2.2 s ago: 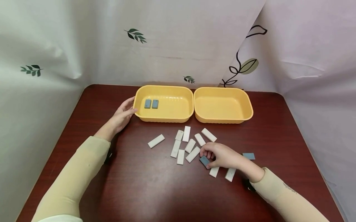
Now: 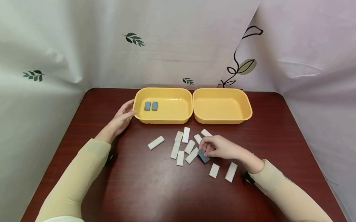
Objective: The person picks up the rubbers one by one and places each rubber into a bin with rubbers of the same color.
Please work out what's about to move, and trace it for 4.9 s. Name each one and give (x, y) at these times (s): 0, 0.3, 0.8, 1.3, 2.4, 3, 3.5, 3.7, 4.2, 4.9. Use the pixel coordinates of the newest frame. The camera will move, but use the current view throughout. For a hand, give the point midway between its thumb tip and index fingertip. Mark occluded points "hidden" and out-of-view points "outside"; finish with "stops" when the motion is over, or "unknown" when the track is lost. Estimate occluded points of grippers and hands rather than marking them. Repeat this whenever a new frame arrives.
blue-grey rubber: (204, 156) (203, 151) (201, 145) (199, 139) (190, 123) (184, 117) (178, 111) (176, 109) (170, 107) (167, 105)
right hand: (201, 154) (200, 149) (198, 143) (197, 136) (188, 121) (182, 114) (176, 108) (174, 105) (167, 104) (164, 102)

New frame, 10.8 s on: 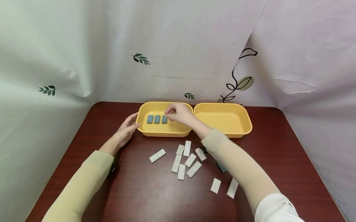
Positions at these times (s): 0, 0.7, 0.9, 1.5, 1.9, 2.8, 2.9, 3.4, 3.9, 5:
right hand: (163, 116) (174, 122) (178, 124) (189, 132) (199, 138) (222, 154) (223, 156) (223, 163) (221, 166) (222, 166)

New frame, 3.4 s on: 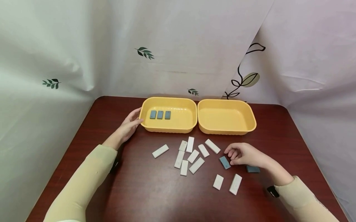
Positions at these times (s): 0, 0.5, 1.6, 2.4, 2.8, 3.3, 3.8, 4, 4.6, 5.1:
blue-grey rubber: (225, 162) (225, 162) (226, 162) (225, 163) (223, 160) (219, 155) (219, 146) (218, 144) (208, 135) (202, 131)
right hand: (227, 160) (224, 163) (225, 163) (225, 162) (222, 159) (218, 154) (218, 145) (217, 142) (208, 134) (201, 129)

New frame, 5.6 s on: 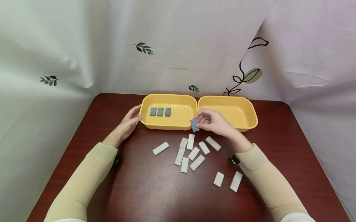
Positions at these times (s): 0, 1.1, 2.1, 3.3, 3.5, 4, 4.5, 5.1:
blue-grey rubber: (195, 125) (183, 113) (178, 110) (174, 112) stops
right hand: (194, 123) (182, 111) (176, 108) (172, 110) (172, 110) stops

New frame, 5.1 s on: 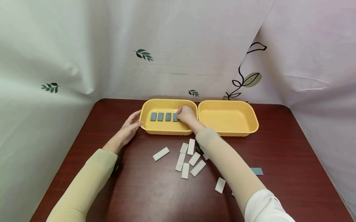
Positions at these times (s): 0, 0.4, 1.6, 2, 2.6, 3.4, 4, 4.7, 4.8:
right hand: (175, 115) (175, 115) (174, 113) (175, 111) (175, 109) (174, 109) (184, 113) (209, 125) (212, 128)

